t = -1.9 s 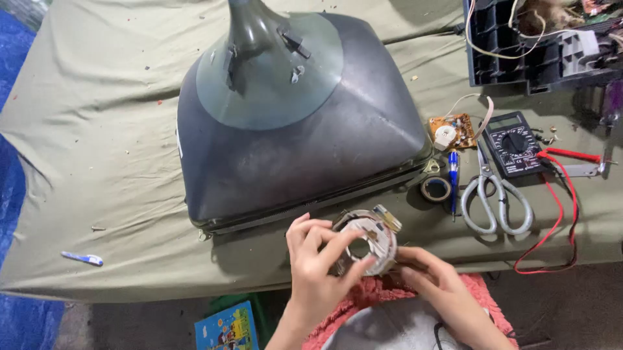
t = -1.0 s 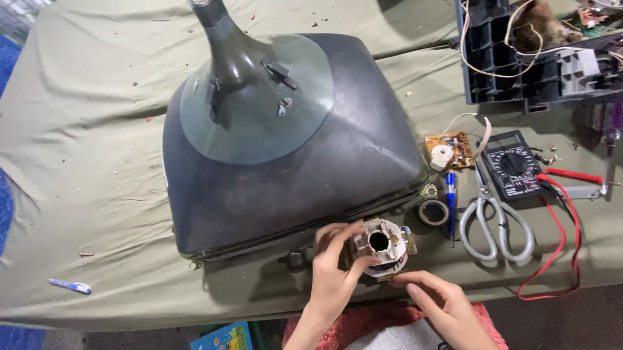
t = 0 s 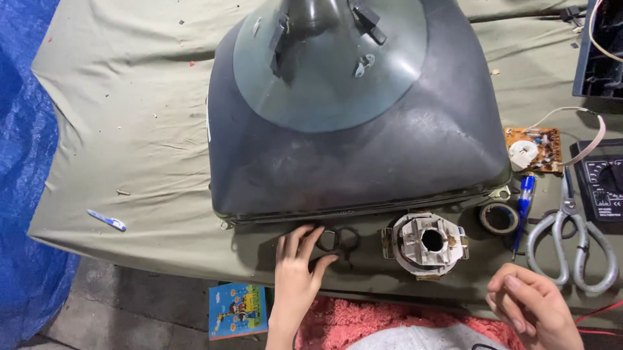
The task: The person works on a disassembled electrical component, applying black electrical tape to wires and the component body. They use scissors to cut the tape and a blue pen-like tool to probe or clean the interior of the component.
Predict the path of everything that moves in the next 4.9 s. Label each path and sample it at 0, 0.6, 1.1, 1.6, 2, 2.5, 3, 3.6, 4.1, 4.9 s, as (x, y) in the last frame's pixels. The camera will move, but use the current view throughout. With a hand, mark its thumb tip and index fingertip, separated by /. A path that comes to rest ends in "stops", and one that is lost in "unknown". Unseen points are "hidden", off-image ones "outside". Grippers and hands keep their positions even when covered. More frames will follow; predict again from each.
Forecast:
thin dark ring with tab: (327, 239) (366, 288) (450, 335) (449, 346) (450, 339) (459, 324) (451, 269) (460, 161) (465, 153) (478, 169)
roll of black electrical tape: (498, 218) (498, 218) (498, 218) (498, 218) (498, 218) (498, 218) (503, 215) (515, 227) (491, 206) (504, 223)
left hand: (332, 254)/(321, 229) (372, 305)/(352, 274) (433, 349)/(429, 303) outside/(434, 326) (440, 345)/(436, 318) (461, 316)/(465, 303) (447, 253)/(446, 252) (454, 198)/(481, 161) (513, 218)/(503, 145) (542, 225)/(510, 164)
right hand: (509, 279)/(490, 288) (471, 349)/(444, 325) (464, 327)/(464, 346) (465, 342)/outside (465, 335)/outside (461, 315)/(474, 329) (522, 239)/(527, 219) (582, 246)/(530, 240) (595, 236)/(491, 214) (546, 221)/(505, 246)

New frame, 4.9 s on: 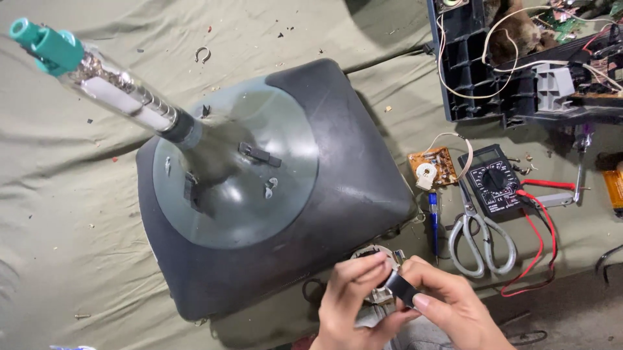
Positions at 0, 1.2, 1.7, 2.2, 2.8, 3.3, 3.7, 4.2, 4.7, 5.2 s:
thin dark ring with tab: (368, 266) (372, 253) (372, 252) (372, 251) (370, 250) (369, 247) (349, 248) (337, 280) (345, 301) (363, 300)
roll of black electrical tape: (402, 289) (398, 275) (402, 270) (399, 270) (398, 269) (399, 272) (387, 268) (391, 263) stops
left hand: (411, 312)/(384, 266) (415, 281)/(384, 249) (409, 281)/(384, 245) (405, 273)/(383, 245) (404, 272)/(383, 245) (404, 280)/(383, 246) (377, 278)/(366, 251) (342, 267)/(357, 263) (385, 295)/(373, 275) (377, 275)/(382, 274)
right hand: (417, 300)/(405, 311) (418, 279)/(403, 300) (419, 287)/(400, 293) (416, 276)/(410, 293) (417, 269)/(401, 290) (417, 274)/(396, 287) (405, 290)/(387, 278) (397, 290)/(396, 268) (394, 286)/(400, 270) (401, 278)/(397, 268)

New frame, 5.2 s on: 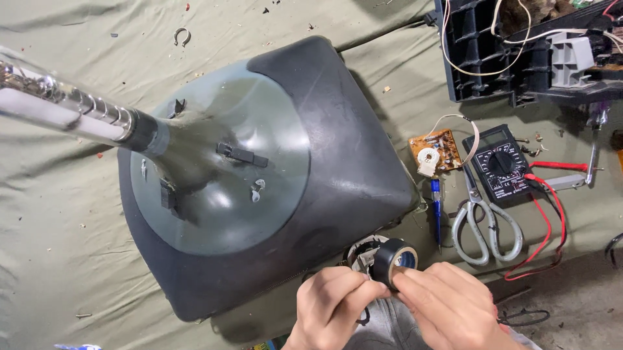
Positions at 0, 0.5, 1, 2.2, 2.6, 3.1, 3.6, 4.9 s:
thin dark ring with tab: (361, 315) (367, 322) (354, 320) hidden hidden (357, 329) (362, 314) (343, 304)
roll of black electrical tape: (394, 263) (387, 274) (392, 268) (416, 284) (427, 263) (395, 271) (398, 272) (393, 252)
left hand: (377, 286)/(382, 287) (372, 298)/(371, 298) (371, 293)/(383, 291) (389, 306)/(382, 333) (373, 315)/(368, 303) (404, 310)/(382, 245) (409, 306)/(371, 255) (372, 268)/(386, 249)
right hand: (402, 288)/(398, 277) (391, 305)/(391, 289) (402, 298)/(394, 284) (402, 319)/(409, 314) (400, 279)/(413, 270) (404, 308)/(380, 277) (424, 270)/(394, 291) (473, 247)/(502, 231)

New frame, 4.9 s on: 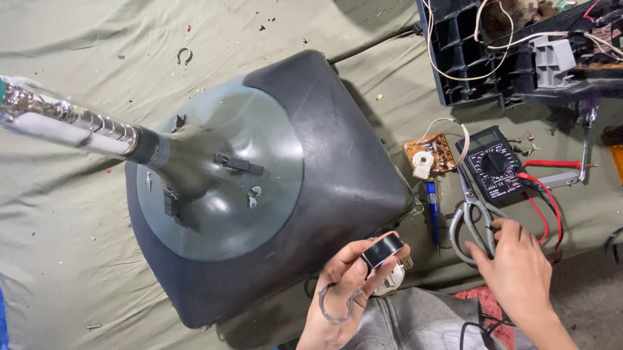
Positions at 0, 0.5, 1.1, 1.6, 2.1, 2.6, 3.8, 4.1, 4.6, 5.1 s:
thin dark ring with tab: (336, 302) (339, 300) (361, 293) (375, 304) (372, 304) (339, 306) (363, 323) (352, 318) (360, 301) (363, 297)
roll of black electrical tape: (383, 251) (388, 245) (407, 234) (427, 238) (416, 251) (391, 258) (469, 240) (472, 215) (466, 217) (466, 217)
gray-handled scissors: (476, 216) (498, 286) (447, 310) (451, 303) (440, 313) (503, 239) (468, 226) stops
short strip of black tape: hidden hidden hidden hidden hidden hidden (388, 274) (396, 288) (405, 294) (442, 276)
left hand: (362, 267)/(377, 249) (365, 256)/(388, 245) (393, 252)/(404, 224) (418, 269)/(421, 242) (406, 268)/(410, 265) (369, 268)/(383, 260) (404, 293)/(405, 270) (396, 286)/(393, 262) (406, 295)/(393, 264) (398, 289)/(389, 258)
right hand: (470, 247)/(497, 230) (480, 312)/(484, 293) (443, 304)/(443, 310) (487, 316)/(443, 326) (482, 341)/(427, 318) (480, 249)/(505, 260) (482, 248)/(484, 228) (477, 222)/(494, 205) (413, 299)/(411, 307) (423, 257)/(430, 267)

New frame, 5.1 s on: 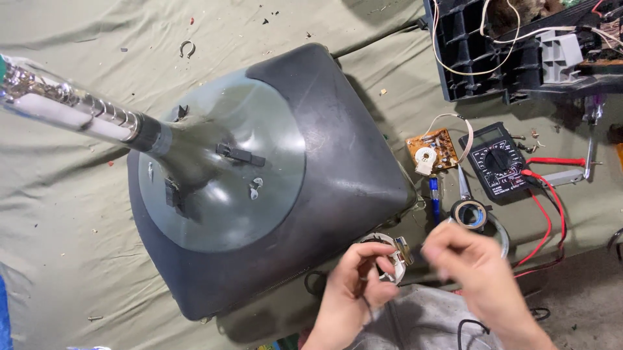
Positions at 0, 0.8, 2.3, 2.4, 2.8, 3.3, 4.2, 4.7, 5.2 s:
thin dark ring with tab: (364, 292) (385, 283) (384, 279) (384, 279) (384, 282) (382, 282) (380, 281) (382, 280) (386, 277)
short strip of black tape: (444, 272) (432, 298) (442, 293) (443, 293) (411, 269) (404, 273) (401, 276) (406, 280) (407, 271)
left hand: (399, 285)/(391, 253) (381, 281)/(377, 249) (390, 288)/(382, 262) (389, 289)/(381, 263) (390, 287)/(384, 268) (390, 286)/(380, 265) (388, 287)/(381, 265) (390, 283)/(381, 263) (392, 278)/(384, 259)
right hand: (425, 253)/(432, 263) (435, 292)/(399, 292) (445, 282)/(404, 272) (446, 282)/(403, 272) (423, 266)/(402, 265) (413, 275)/(395, 275) (414, 275)/(395, 283) (421, 283)/(391, 280) (404, 294)/(387, 274)

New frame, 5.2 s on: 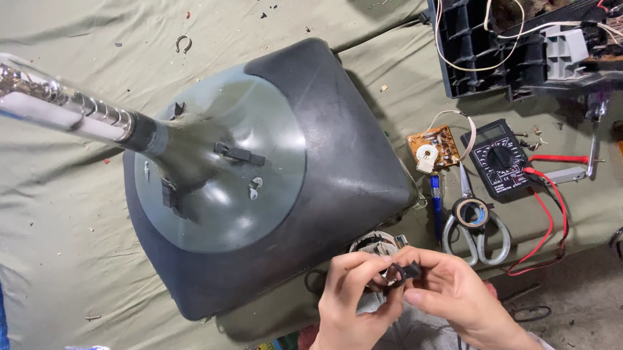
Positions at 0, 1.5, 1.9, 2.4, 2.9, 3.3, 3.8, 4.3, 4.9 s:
thin dark ring with tab: (388, 277) (381, 281) (384, 285) (385, 301) (393, 307) (398, 313) (387, 316) (391, 316) (394, 308)
short strip of black tape: (410, 271) (403, 268) (409, 283) (388, 284) (389, 291) (394, 303) (385, 326) (390, 327) hidden
left hand: (395, 279)/(387, 260) (399, 282)/(371, 270) (399, 299)/(376, 271) (374, 295)/(360, 294) (387, 307)/(369, 288) (391, 312)/(380, 284) (378, 296)/(379, 279) (390, 321)/(386, 281) (385, 311)/(370, 294)
right hand: (407, 294)/(389, 274) (400, 288)/(398, 282) (403, 300)/(403, 296) (399, 301)/(406, 304) (403, 307)/(406, 308) (409, 307)/(414, 312) (399, 313)/(399, 313) (398, 311)/(401, 311) (398, 306)/(401, 306)

